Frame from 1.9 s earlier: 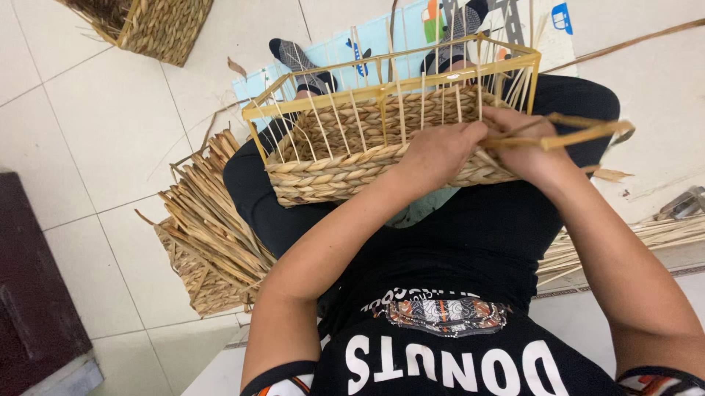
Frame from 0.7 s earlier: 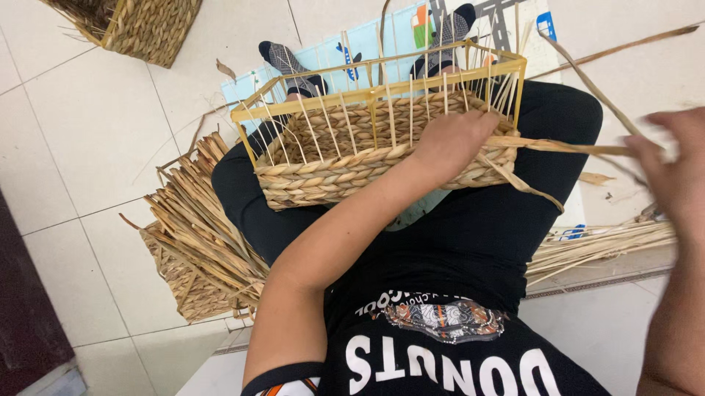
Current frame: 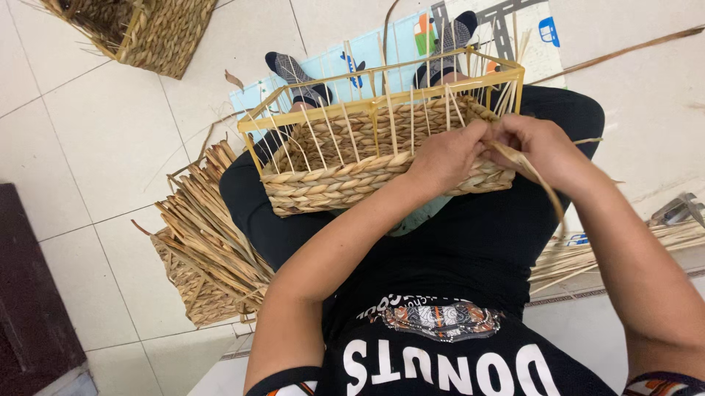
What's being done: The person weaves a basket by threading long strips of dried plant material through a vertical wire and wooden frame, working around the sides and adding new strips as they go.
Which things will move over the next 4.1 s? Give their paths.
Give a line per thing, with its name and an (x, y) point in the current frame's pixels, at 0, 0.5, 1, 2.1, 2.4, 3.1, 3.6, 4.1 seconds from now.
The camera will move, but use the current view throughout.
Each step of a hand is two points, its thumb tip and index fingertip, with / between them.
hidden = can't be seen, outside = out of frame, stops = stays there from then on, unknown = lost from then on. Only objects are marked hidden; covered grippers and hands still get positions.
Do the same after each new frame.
long dried weaving strip: (586, 141) (542, 168) (532, 177) (474, 58) (484, 44) (524, 88) (563, 120) (552, 119)
long dried weaving strip: (534, 176) (550, 129) (543, 144) (588, 147) (529, 156) (538, 158) (542, 161) (533, 155)
left hand: (485, 144)/(481, 145) (480, 143)/(488, 133) (490, 135)/(496, 122) (493, 139)/(491, 133) (495, 137)/(494, 137) (496, 136)/(497, 139) (496, 135)/(498, 141) (491, 133)/(495, 134)
right hand: (490, 146)/(492, 151) (580, 122)/(602, 86) (551, 147)/(553, 143) (508, 108)/(514, 100) (512, 108)/(506, 101) (542, 105)/(554, 108) (634, 84)/(636, 71) (543, 114)/(550, 102)

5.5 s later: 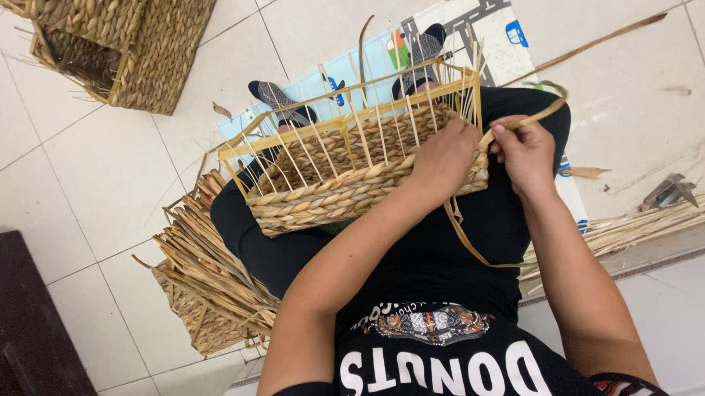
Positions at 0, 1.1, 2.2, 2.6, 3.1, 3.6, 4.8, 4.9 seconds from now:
partly woven basket with yellow frame: (352, 152) (351, 151) (353, 154) (350, 153) (354, 155) (375, 157) (366, 173) (366, 173)
long dried weaving strip: (467, 244) (467, 246) (382, 258) (320, 339) (377, 264) (395, 265) stops
long dried weaving strip: (534, 117) (442, 152) (486, 205) (486, 196) (303, 170) (337, 218) (269, 282) (269, 282)
broad dried plant strip: hidden hidden hidden hidden hidden hidden (159, 237) (124, 208)
left hand: (467, 149)/(469, 140) (420, 165)/(415, 165) (469, 145)/(468, 135) (461, 176)/(466, 148) (438, 155)/(442, 147) (299, 232)/(300, 230) (172, 233)/(173, 231) (164, 227)/(156, 215)
right hand: (496, 127)/(494, 124) (469, 154)/(470, 143) (489, 140)/(479, 137) (472, 131)/(471, 134) (469, 145)/(469, 140) (495, 128)/(496, 128) (533, 143)/(526, 146) (500, 156)/(497, 157)

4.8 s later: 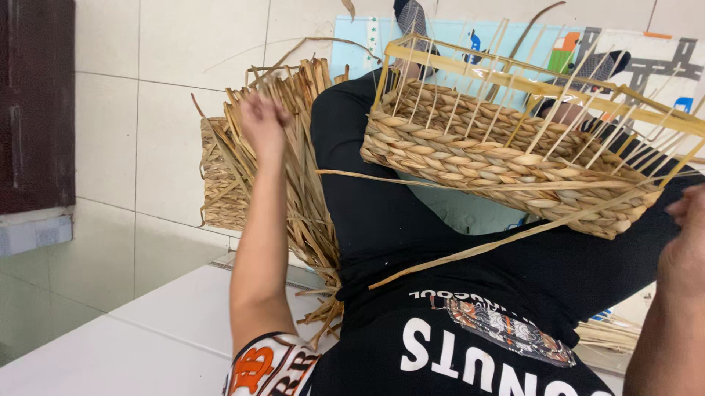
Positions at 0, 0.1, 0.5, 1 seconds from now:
partly woven basket with yellow frame: (518, 143) (518, 143) (518, 143) (518, 126)
broad dried plant strip: (256, 93) (264, 38) (533, 178) (494, 179)
left hand: (270, 97)/(270, 95) (288, 83)/(287, 66) (472, 181)/(493, 172) (619, 178)/(628, 168)
right hand: (694, 199)/(679, 198) (667, 193)/(659, 193) (663, 197)/(657, 201) (658, 185)/(669, 175)

